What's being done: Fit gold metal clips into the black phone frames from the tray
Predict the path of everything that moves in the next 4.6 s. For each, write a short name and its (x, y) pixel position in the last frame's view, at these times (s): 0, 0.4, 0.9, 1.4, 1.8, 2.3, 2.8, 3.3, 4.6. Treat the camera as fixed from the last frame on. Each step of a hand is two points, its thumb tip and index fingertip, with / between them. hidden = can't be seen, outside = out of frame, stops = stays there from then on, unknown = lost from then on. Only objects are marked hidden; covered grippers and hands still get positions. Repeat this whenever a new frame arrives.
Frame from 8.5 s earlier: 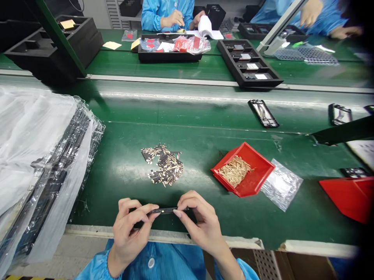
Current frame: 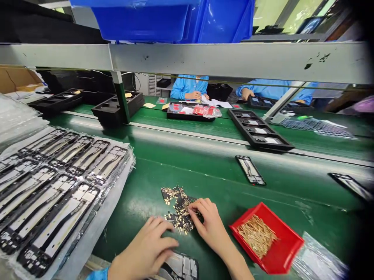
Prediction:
small black and gold strip: hidden hidden (189, 212) (187, 207) (185, 208) (197, 202) (176, 221) (191, 257) hidden
gold metal clip: hidden hidden hidden hidden hidden hidden (246, 235) (196, 254) (186, 259)
left hand: (171, 246)/(179, 244) (180, 196)/(183, 199) (189, 209)/(187, 214) (183, 201)/(181, 210) (189, 213)/(191, 196) (186, 212)/(196, 197) (175, 215)/(182, 218) (204, 265)/outside (161, 277)/(170, 244)
right hand: (191, 209)/(190, 214) (196, 212)/(195, 215) (193, 212)/(193, 217) (193, 211)/(189, 212) (195, 209)/(192, 214) (202, 206)/(198, 211) (254, 244)/(246, 240) (208, 269)/(197, 258) (188, 258)/(187, 266)

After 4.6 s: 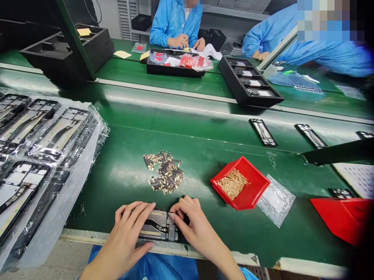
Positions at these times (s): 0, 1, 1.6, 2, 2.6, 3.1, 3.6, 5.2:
black phone frame: (153, 226) (158, 230) (162, 231) (164, 233) (159, 222) (159, 223) (158, 221) (204, 119)
black phone frame: (15, 194) (15, 194) (15, 194) (15, 194) (15, 194) (15, 194) (15, 194) (5, 211)
left hand: (148, 232)/(155, 206) (151, 237)/(152, 223) (156, 241)/(159, 210) (156, 244)/(160, 208) (149, 217)/(149, 220) (145, 218)/(141, 236) (145, 220)/(143, 236) outside
right hand: (172, 212)/(172, 219) (172, 221)/(168, 217) (178, 215)/(174, 215) (180, 215)/(176, 212) (177, 219)/(173, 223) (179, 224)/(174, 228) (173, 222)/(169, 215) (183, 155)/(182, 151)

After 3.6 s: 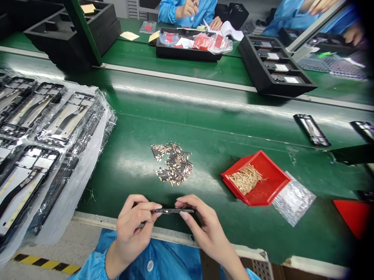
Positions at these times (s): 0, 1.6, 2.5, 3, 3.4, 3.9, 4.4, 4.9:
black phone frame: (167, 211) (261, 113) stops
black phone frame: (23, 183) (15, 193) hidden hidden hidden (169, 216) stops
left hand: (153, 209)/(151, 224) (11, 213)/(2, 201) unknown
right hand: (182, 213)/(177, 205) (194, 146)/(193, 142) (194, 151)/(188, 153) (187, 158)/(182, 159) (173, 164)/(171, 167) (180, 165)/(180, 169) (173, 169)/(168, 165) (171, 171)/(169, 174)

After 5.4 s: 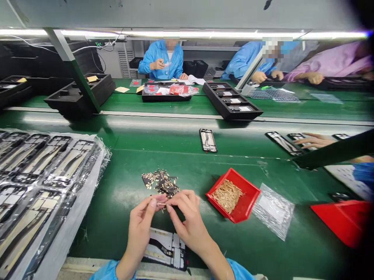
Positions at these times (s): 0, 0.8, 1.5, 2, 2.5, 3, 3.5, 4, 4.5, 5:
black phone frame: (162, 249) (162, 249) (162, 249) (159, 248) (161, 246) (167, 250) (167, 251) (165, 251) (163, 245) (162, 233)
small black and gold strip: (161, 205) (176, 232) (177, 233) (174, 236) hidden hidden hidden hidden hidden hidden
left hand: (155, 201)/(161, 196) (179, 237)/(173, 256) (182, 241)/(181, 225) (155, 261)/(162, 226) (155, 260)/(164, 231) (162, 259)/(166, 235) (162, 265)/(166, 225) (159, 268)/(167, 221) (158, 235)/(160, 222) (150, 230)/(147, 240)
right hand: (174, 206)/(170, 208) (183, 234)/(177, 233) (186, 235)/(179, 233) (175, 234)/(175, 241) (177, 236)/(174, 229) (179, 240)/(178, 239) (179, 238)/(178, 243) (181, 232)/(178, 227) (181, 234)/(174, 235) (177, 235)/(175, 237)

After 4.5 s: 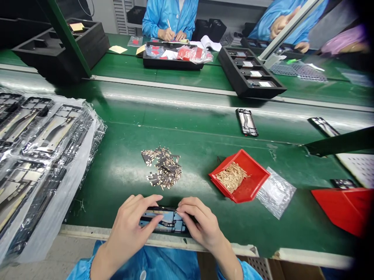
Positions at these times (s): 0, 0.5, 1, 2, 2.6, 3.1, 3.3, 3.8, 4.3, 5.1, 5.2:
black phone frame: (164, 220) (163, 210) (162, 221) (188, 104) stops
black phone frame: hidden hidden hidden outside outside (35, 210) (69, 213) (152, 222) (155, 224) stops
small black and gold strip: hidden hidden hidden hidden hidden hidden (172, 164) (172, 163) (169, 171) (163, 176) (161, 181)
left hand: (159, 211)/(161, 199) (150, 206)/(147, 216) (153, 207)/(160, 211) outside outside unknown
right hand: (183, 211)/(175, 211) (179, 211)/(177, 213) (173, 210)/(170, 211) unknown

